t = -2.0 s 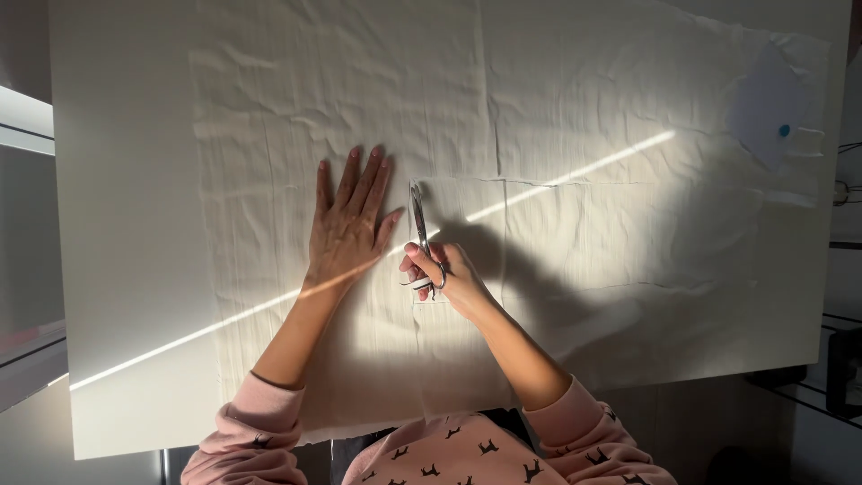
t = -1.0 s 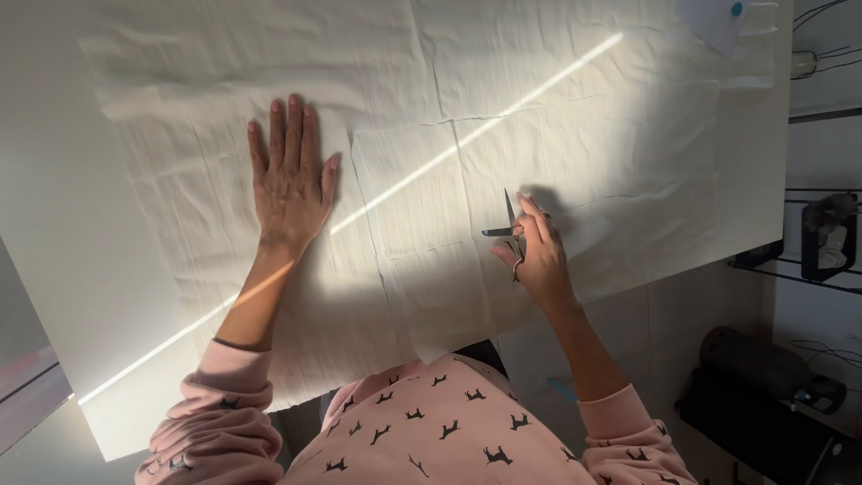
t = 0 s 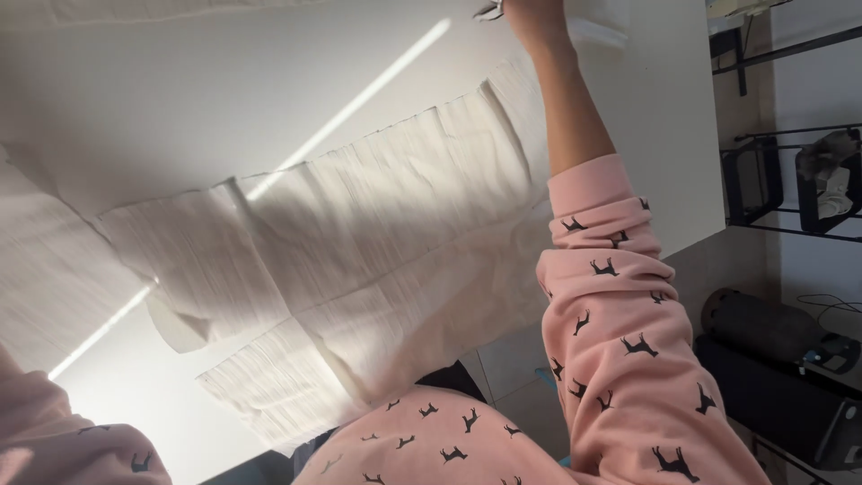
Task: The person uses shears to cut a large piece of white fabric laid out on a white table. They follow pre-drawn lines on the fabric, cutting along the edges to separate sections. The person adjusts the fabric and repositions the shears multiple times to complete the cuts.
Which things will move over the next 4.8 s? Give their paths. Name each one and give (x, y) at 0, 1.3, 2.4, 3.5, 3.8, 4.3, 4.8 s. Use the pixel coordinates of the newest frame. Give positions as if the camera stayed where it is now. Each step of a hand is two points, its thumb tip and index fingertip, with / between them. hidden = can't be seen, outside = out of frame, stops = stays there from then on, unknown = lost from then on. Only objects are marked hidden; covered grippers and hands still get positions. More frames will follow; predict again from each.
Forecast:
metal shears: hidden (590, 261) (489, 415) (486, 403) (485, 401) (476, 383) (477, 383)
narrow creased white fabric piece: (310, 364) (329, 398) (332, 391) stops
small white fabric rectangle: (471, 290) (535, 307) (547, 294) stops

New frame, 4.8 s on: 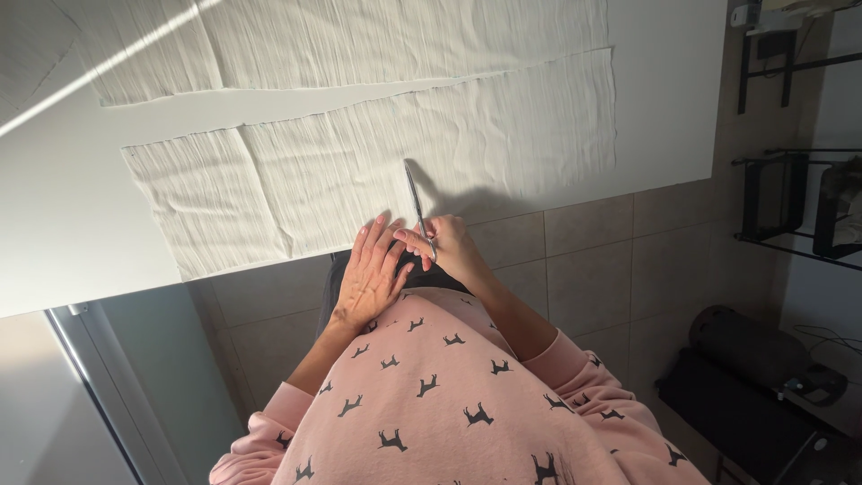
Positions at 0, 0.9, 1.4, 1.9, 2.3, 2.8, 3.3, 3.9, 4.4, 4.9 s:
metal shears: (419, 214) (412, 186) (410, 173) (405, 155) (405, 153) (441, 181) (355, 170) (730, 91) (668, 115) (653, 126)
narrow creased white fabric piece: (272, 189) (272, 189) (272, 189) (272, 189) (272, 189) (272, 189) (259, 196) (541, 105) (527, 141) (614, 127)
left hand: (416, 262)/(406, 234) (417, 261)/(408, 234) (416, 261)/(409, 233) (417, 260)/(408, 232) (418, 262)/(408, 233) (225, 213)/(195, 176) (158, 217)/(146, 222) (424, 128)/(433, 95) (421, 153)/(419, 122) (546, 176)/(551, 133)
right hand: (400, 237)/(419, 256) (388, 207)/(403, 227) (386, 190)/(403, 210) (381, 171)/(398, 194) (379, 168)/(397, 191) (411, 203)/(418, 186) (364, 194)/(373, 188) (679, 91)/(701, 103) (636, 129)/(655, 122) (628, 135)/(652, 113)

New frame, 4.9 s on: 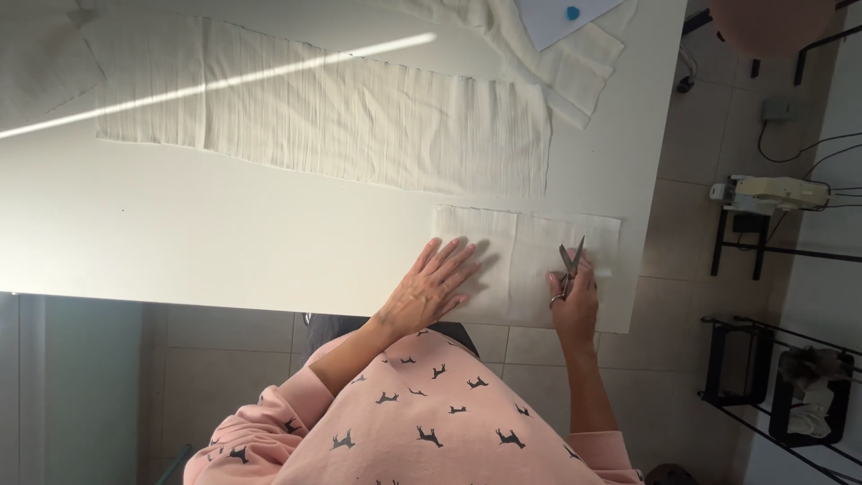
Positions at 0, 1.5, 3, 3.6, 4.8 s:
metal shears: (568, 272) (500, 121) (335, 198) (337, 178) (335, 144)
narrow creased white fabric piece: (525, 265) (567, 275) stops
wide creased white fabric piece: (229, 92) (223, 115) (215, 106) stops
wrinkled white fabric rectangle: (454, 132) (435, 115) (437, 106) stops
left hand: (462, 291)/(473, 255) (186, 84)/(155, 44) (322, 229)/(326, 183) (322, 231)/(330, 190) (323, 219)/(327, 188)
right hand: (547, 274)/(569, 261) (469, 127)/(485, 114) (313, 215)/(323, 235) (315, 194)/(325, 216) (308, 157)/(321, 182)

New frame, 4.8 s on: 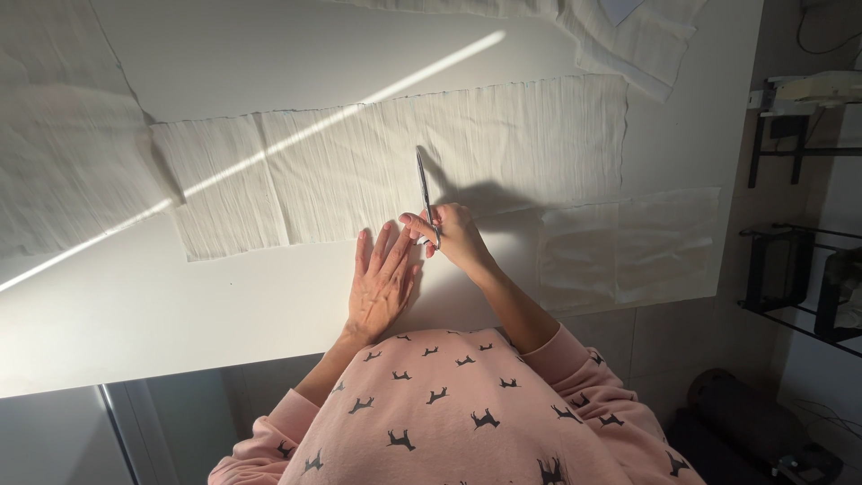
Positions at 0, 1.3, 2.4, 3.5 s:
metal shears: (427, 201) (420, 156) (401, 271) (428, 291)
wide creased white fabric piece: (291, 178) (291, 178) (303, 167) (520, 219)
left hand: (416, 266)/(414, 235) (416, 265)/(414, 230) (219, 137)/(204, 136) (399, 209)/(400, 202)
right hand: (400, 217)/(412, 235) (393, 170)/(409, 190) (421, 293)/(407, 268) (683, 202)/(681, 187)

